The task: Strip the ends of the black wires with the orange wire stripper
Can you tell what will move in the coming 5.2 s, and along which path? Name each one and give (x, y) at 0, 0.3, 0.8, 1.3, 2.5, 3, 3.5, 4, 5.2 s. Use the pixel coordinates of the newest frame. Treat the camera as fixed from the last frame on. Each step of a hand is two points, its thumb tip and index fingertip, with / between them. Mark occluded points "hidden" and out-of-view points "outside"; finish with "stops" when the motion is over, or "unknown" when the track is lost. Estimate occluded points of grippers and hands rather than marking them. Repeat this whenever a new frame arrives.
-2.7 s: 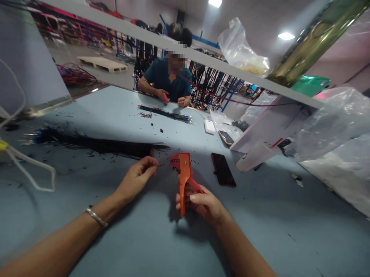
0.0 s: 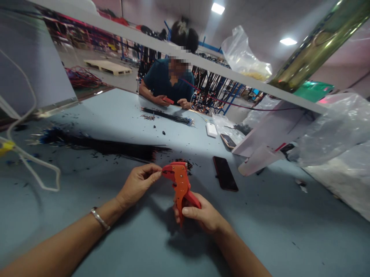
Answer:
orange wire stripper: (182, 187) (182, 186) (181, 186) (182, 186) (175, 188) (172, 192) (172, 190) (173, 188) (192, 176)
thin black wire: (162, 171) (162, 169) (162, 170) (161, 170) hidden hidden hidden hidden (172, 178)
left hand: (163, 172)/(163, 176) (162, 172)/(163, 174) (163, 171)/(162, 176) (162, 171)/(163, 175) (172, 183)/(171, 184) (172, 184)/(171, 182) (174, 185)/(172, 186) (174, 189)/(174, 186) (172, 177)/(171, 182)
right hand: (182, 211)/(177, 207) (180, 210)/(178, 208) (177, 208)/(178, 209) (175, 208)/(180, 209) (179, 206)/(178, 185) (182, 204)/(181, 181) (182, 202)/(183, 181) (184, 200)/(182, 188) (191, 193)/(185, 188)

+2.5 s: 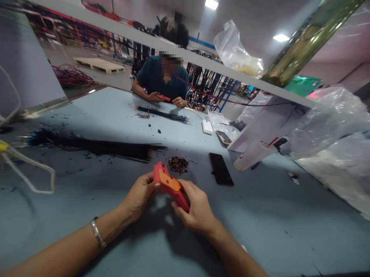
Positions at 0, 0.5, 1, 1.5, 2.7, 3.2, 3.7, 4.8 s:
orange wire stripper: (171, 185) (168, 190) (169, 187) (170, 186) (188, 173) (200, 169) (185, 178) (181, 186)
thin black wire: hidden hidden hidden hidden (168, 176) (168, 175) (161, 168) (160, 171)
left hand: (168, 181)/(167, 182) (168, 182)/(167, 180) (170, 183)/(168, 184) (170, 187)/(171, 184) (167, 176)/(167, 180) (170, 176)/(171, 180) (162, 170)/(161, 176) (161, 173)/(161, 179)
right hand: (176, 204)/(174, 183) (179, 202)/(177, 179) (178, 199)/(179, 179) (180, 198)/(178, 186) (187, 190)/(181, 185) (202, 181)/(194, 174) (188, 196)/(179, 191) (185, 210)/(176, 203)

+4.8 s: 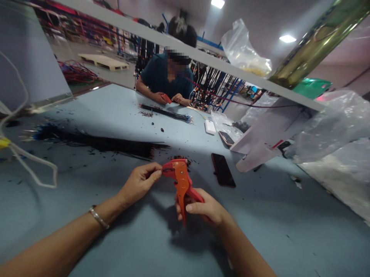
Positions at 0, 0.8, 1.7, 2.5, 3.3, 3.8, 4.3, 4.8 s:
orange wire stripper: (183, 185) (181, 184) (189, 176) (170, 186) (172, 185) (173, 184) (174, 185) (190, 174)
left hand: (164, 172)/(163, 177) (162, 168)/(163, 174) (161, 167)/(161, 173) (171, 181)/(167, 181) (171, 185)/(168, 186) (172, 183)/(169, 187) (172, 180)/(169, 188) (165, 166)/(162, 168)
right hand: (187, 210)/(178, 202) (177, 207)/(177, 206) (185, 198)/(180, 189) (178, 205)/(176, 185) (180, 201)/(179, 186) (182, 201)/(180, 193) (182, 199)/(181, 195) (188, 189)/(186, 187)

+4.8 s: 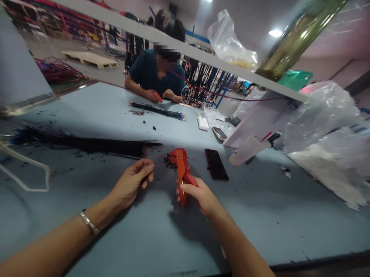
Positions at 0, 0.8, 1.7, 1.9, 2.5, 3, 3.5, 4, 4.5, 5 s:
orange wire stripper: (183, 171) (172, 191) (187, 170) (188, 170) (176, 178) (172, 180) (171, 181) (173, 181) (172, 184) (175, 185)
left hand: (156, 165)/(153, 166) (150, 160)/(150, 163) (161, 180)/(163, 184) (158, 171)/(160, 175) (151, 166)/(152, 171) (150, 164)/(145, 172) (150, 166)/(147, 172) (152, 167)/(150, 173) (152, 169)/(150, 175) (153, 170)/(152, 177)
right hand: (181, 186)/(179, 184) (177, 202)/(170, 204) (186, 184)/(183, 183) (185, 183)/(182, 182) (179, 195)/(170, 191) (174, 202)/(169, 196) (174, 201)/(167, 196) (175, 204)/(166, 194) (175, 211)/(167, 201) (177, 216)/(170, 199)

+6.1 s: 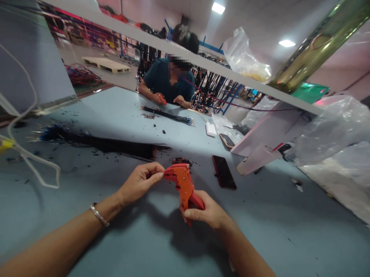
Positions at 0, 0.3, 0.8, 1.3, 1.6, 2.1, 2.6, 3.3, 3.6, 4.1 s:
orange wire stripper: (186, 189) (186, 189) (184, 188) (183, 186) (183, 184) (186, 181) (178, 187) (172, 187) stops
left hand: (165, 174)/(163, 180) (164, 173)/(162, 179) (165, 172)/(161, 178) (164, 171)/(160, 177) (163, 170)/(160, 175) (163, 170)/(159, 176) (171, 175)/(172, 179) (174, 186)/(173, 185) (176, 187)/(175, 187) (174, 185)/(167, 193)
right hand: (185, 215)/(184, 211) (183, 214)/(183, 211) (181, 213)/(182, 212) (176, 207)/(183, 208) (179, 204)/(179, 204) (184, 202)/(178, 192) (178, 206)/(177, 187) (182, 199)/(182, 180) (181, 199)/(182, 182) (184, 200)/(182, 193)

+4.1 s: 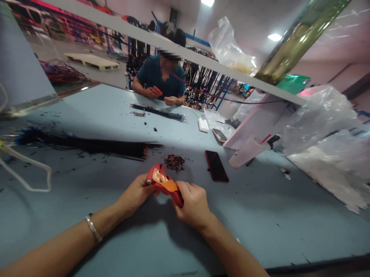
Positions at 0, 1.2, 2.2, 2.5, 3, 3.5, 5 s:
orange wire stripper: (166, 185) (169, 192) (177, 182) (177, 181) (177, 181) (182, 186) (182, 182)
thin black wire: hidden (144, 161) (151, 162) (154, 162) (158, 171) (157, 171) (160, 174)
left hand: (165, 183)/(158, 192) (145, 160)/(148, 164) (152, 164)/(153, 168) (155, 165)/(156, 167) (156, 173)/(158, 179) (155, 173)/(158, 175) (159, 175)/(158, 179)
right hand: (176, 197)/(174, 191) (177, 205)/(164, 205) (181, 190)/(170, 189) (180, 191)/(169, 189) (175, 203)/(168, 187) (172, 206)/(169, 190) (172, 195)/(171, 185)

